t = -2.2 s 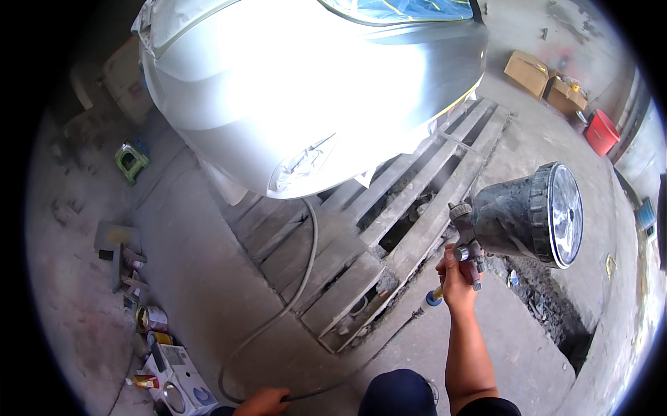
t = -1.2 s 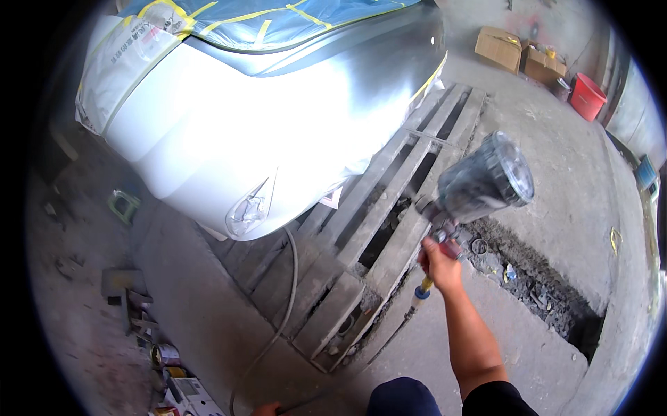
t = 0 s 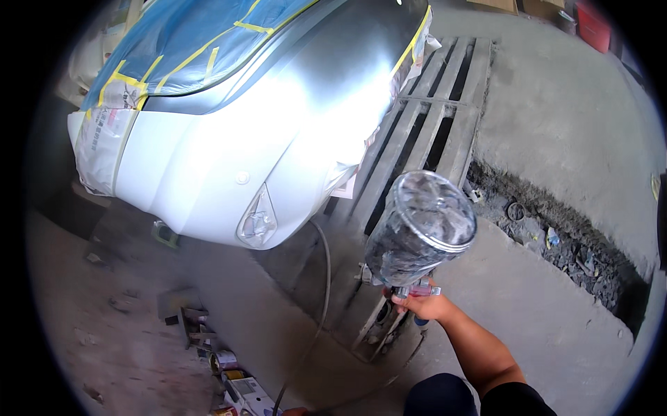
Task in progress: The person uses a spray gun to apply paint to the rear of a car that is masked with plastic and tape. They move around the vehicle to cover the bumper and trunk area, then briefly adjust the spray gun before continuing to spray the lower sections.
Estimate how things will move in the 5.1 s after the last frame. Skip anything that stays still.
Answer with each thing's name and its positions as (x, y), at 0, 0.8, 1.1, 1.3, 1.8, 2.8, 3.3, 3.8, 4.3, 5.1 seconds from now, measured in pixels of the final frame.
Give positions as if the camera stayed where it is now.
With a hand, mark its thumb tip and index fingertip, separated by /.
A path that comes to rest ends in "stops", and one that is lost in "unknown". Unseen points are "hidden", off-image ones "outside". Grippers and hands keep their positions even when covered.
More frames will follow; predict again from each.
paint spray gun with cup: (406, 244) (439, 163) (512, 41) (521, 26) (481, 94) (450, 145) (494, 33) (493, 12) (480, 25) (484, 46)
gray air hose: (311, 348) (307, 382) (337, 393) (353, 388) (384, 372) (506, 358) (495, 300) (498, 281) (507, 290) (509, 303)
left hand: outside/(311, 414) outside outside (448, 414)/outside (475, 369)/(459, 391) (538, 306)/(531, 323) (534, 248)/(526, 264) (531, 224)/(524, 240) (538, 234)/(531, 254) (543, 236)/(534, 252)
right hand: (395, 297)/(396, 291) (432, 221)/(431, 213) (500, 85)/(511, 106) (507, 66)/(515, 83) (488, 126)/(488, 126) (469, 181)/(466, 185) (490, 58)/(489, 69) (493, 37)/(493, 44) (488, 50)/(489, 59) (500, 71)/(498, 75)

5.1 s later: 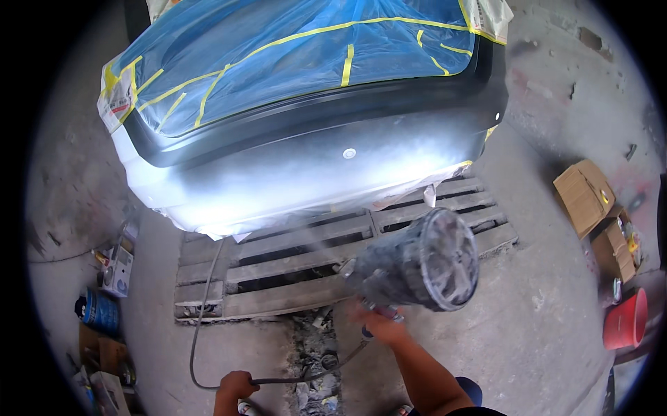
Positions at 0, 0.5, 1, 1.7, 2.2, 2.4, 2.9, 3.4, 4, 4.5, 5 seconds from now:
paint spray gun with cup: (401, 270) (511, 245) (237, 291) (437, 239) (210, 224) (310, 170) (522, 98) (189, 136) (397, 11) (178, 93) (135, 68)
gray air hose: (193, 372) (194, 379) (173, 403) outside (150, 405) (148, 399) outside outside outside outside outside
left hand: (258, 389)/(249, 386) (259, 384)/(253, 382) outside outside outside outside outside outside outside outside outside
right hand: (363, 305)/(362, 304) (449, 266)/(446, 265) (229, 322)/(237, 301) (346, 301)/(358, 298) (166, 283)/(168, 299) (235, 258)/(242, 278) (472, 172)/(471, 193) (136, 217)/(151, 217) (334, 98)/(344, 135) (138, 161)/(144, 178) (100, 134)/(107, 142)

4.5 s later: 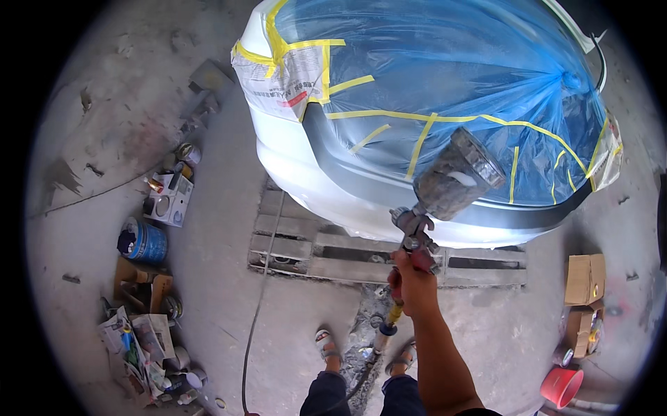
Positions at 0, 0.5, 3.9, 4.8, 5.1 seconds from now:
paint spray gun with cup: (438, 194) (424, 161) (504, 257) (492, 227) (548, 269)
gray air hose: (244, 383) (251, 380) (239, 369) (242, 367) (248, 368)
right hand: (401, 253)/(395, 259) (359, 216)/(357, 217) (448, 294)/(441, 300) (444, 274)/(437, 284) (504, 296)/(494, 298)

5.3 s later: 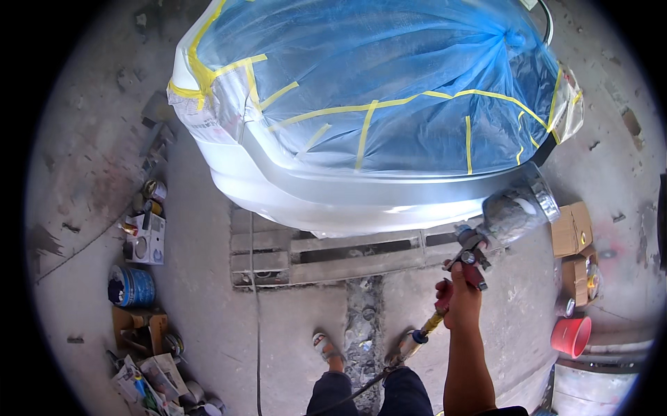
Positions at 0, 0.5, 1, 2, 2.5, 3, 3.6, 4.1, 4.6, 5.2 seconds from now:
paint spray gun with cup: (497, 220) (358, 181) (519, 231) (503, 239) (467, 217) (559, 206) (509, 206) (575, 214) (515, 209) (575, 214)
gray air hose: (258, 383) (221, 373) (244, 369) (223, 365) (224, 369) (301, 386) (275, 385) (316, 388) (301, 385) (333, 380)
left hand: outside outside (245, 408)/(241, 411) (248, 405)/(242, 409) (245, 412)/(238, 415) outside outside outside outside (355, 411)/(346, 412)
right hand: (456, 265)/(450, 265) (316, 242)/(310, 250) (466, 242)/(452, 251) (451, 277)/(446, 286) (441, 272)/(429, 274) (539, 235)/(531, 245) (494, 245)/(488, 253) (551, 231)/(542, 239) (507, 250)/(505, 256) (556, 238)/(553, 243)

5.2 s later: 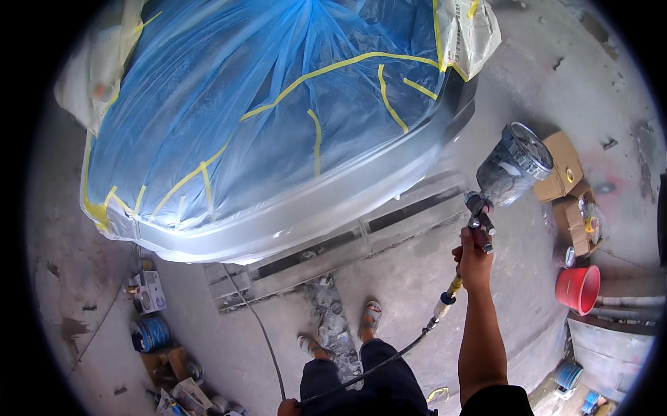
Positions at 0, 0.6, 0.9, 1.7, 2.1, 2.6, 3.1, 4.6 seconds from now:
paint spray gun with cup: (498, 184) (480, 144) (507, 139) (521, 151) (490, 150) (542, 119) (498, 215) (599, 274)
gray air hose: (280, 382) (284, 361) (287, 353) (326, 362) (340, 351) (358, 332) (336, 354) (326, 347)
left hand: (301, 407)/(296, 407) (306, 381)/(298, 385) (307, 371)/(300, 375) (353, 374)/(347, 375) (379, 362)/(368, 366) (399, 336)/(387, 341) (379, 361)/(366, 362) (362, 357)/(350, 359)
right hand: (463, 231)/(462, 236) (459, 192)/(458, 203) (476, 180)/(477, 190) (499, 196)/(501, 194) (488, 196)/(489, 192) (513, 153)/(518, 152) (482, 251)/(486, 238) (532, 286)/(527, 267)

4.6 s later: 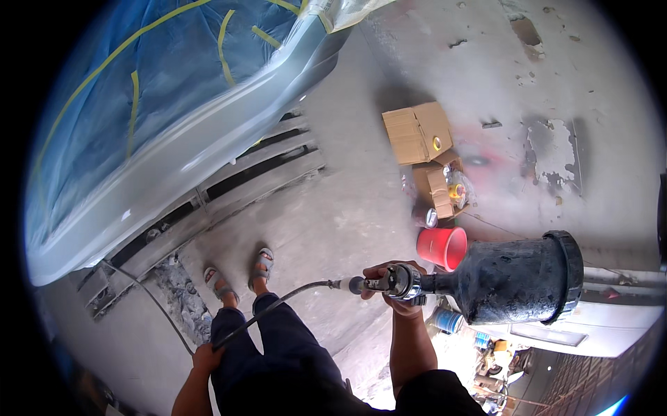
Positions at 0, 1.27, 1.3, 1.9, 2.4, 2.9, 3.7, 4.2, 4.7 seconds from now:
paint spray gun with cup: (474, 283) (438, 235) (435, 233) (337, 158) (382, 62) (337, 80) (388, 90) (377, 113) (411, 127)
gray air hose: (188, 346) (188, 355) (190, 355) (189, 367) (188, 345) (180, 356) (183, 347) (204, 359) (252, 353)
left hand: (224, 350)/(214, 353) (230, 348)/(219, 350) (230, 349)/(220, 352) (222, 366)/(215, 368) (223, 343)/(219, 344) (212, 350)/(207, 352) (218, 343)/(212, 345) (242, 357)/(238, 359) (287, 350)/(282, 351)
right hand: (382, 291)/(375, 267) (383, 250)/(374, 234) (377, 249)/(370, 233) (310, 222)/(310, 215) (341, 131)/(354, 132) (294, 147)/(306, 146) (330, 143)/(341, 142) (355, 170)/(358, 169) (377, 162)/(382, 158)

